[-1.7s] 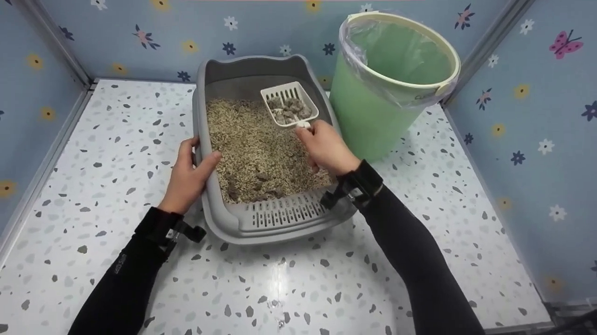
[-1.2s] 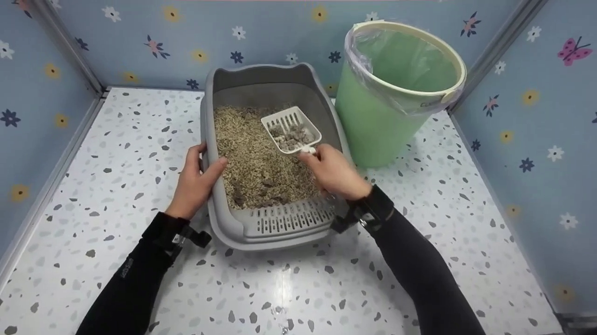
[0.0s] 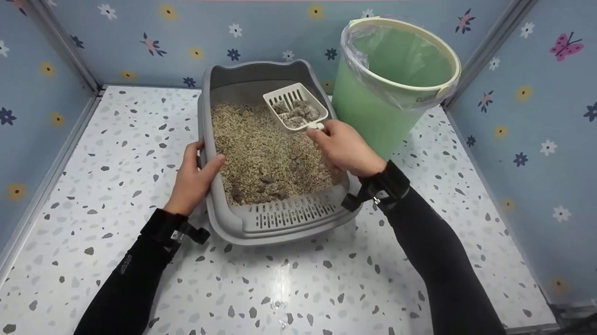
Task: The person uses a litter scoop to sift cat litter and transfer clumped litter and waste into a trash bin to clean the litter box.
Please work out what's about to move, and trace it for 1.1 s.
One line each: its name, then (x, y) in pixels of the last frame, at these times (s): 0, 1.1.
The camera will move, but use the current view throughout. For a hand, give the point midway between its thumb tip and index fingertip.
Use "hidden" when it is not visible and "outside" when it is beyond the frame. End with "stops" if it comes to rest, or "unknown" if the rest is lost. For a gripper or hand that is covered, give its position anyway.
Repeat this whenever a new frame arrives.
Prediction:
white slotted litter scoop: (296, 108) (401, 40)
right hand: (303, 133) (404, 70)

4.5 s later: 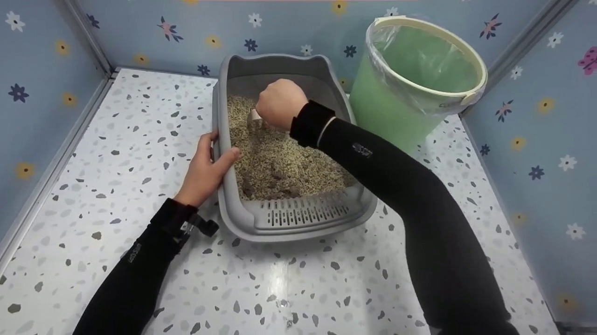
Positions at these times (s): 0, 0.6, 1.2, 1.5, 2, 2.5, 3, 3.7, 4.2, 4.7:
white slotted litter scoop: (258, 128) (285, 112) (284, 122) (291, 133) (293, 113) (301, 118) (311, 129) (323, 137) (317, 132) (313, 127)
right hand: (268, 108) (293, 81) (288, 98) (294, 102) (298, 81) (306, 95) (312, 101) (317, 105) (314, 99) (320, 100)

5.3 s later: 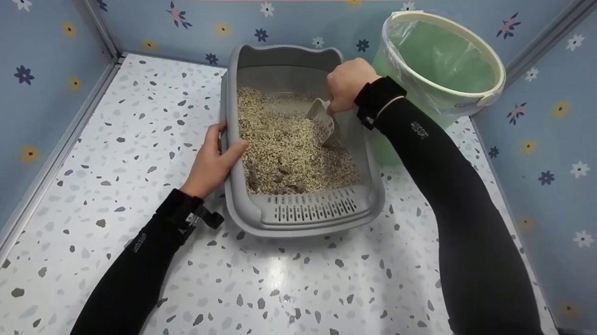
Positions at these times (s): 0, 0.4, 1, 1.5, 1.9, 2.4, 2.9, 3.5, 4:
white slotted litter scoop: (321, 124) (302, 128) (279, 136) (273, 140) stops
right hand: (330, 103) (313, 115) (290, 129) (283, 134) (284, 134) (285, 138) stops

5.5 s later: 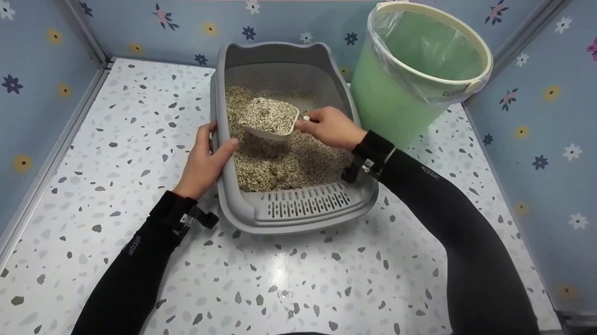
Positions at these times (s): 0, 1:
white slotted litter scoop: (271, 119) (288, 117)
right hand: (301, 124) (318, 131)

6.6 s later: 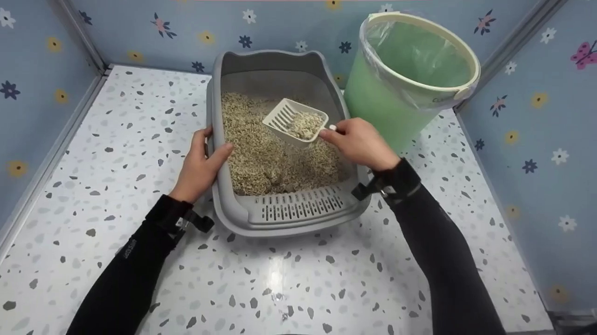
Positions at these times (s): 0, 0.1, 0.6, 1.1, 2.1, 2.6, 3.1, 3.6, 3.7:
white slotted litter scoop: (297, 123) (297, 122) (292, 121) (298, 120) (303, 129) (298, 128) (310, 116) (352, 68) hidden
right hand: (324, 135) (325, 133) (324, 136) (328, 135) (326, 139) (325, 140) (342, 130) (378, 89) unknown

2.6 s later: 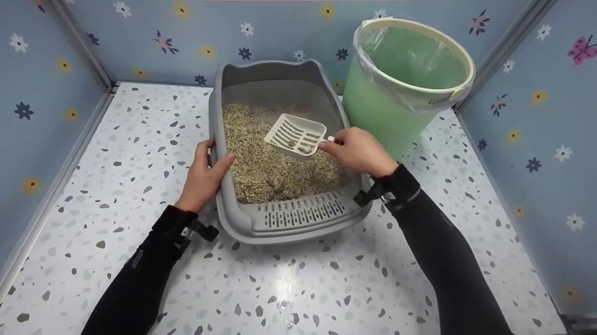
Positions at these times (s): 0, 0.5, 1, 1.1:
white slotted litter scoop: (297, 136) (308, 124) (345, 77) hidden
right hand: (324, 146) (339, 136) (371, 96) unknown

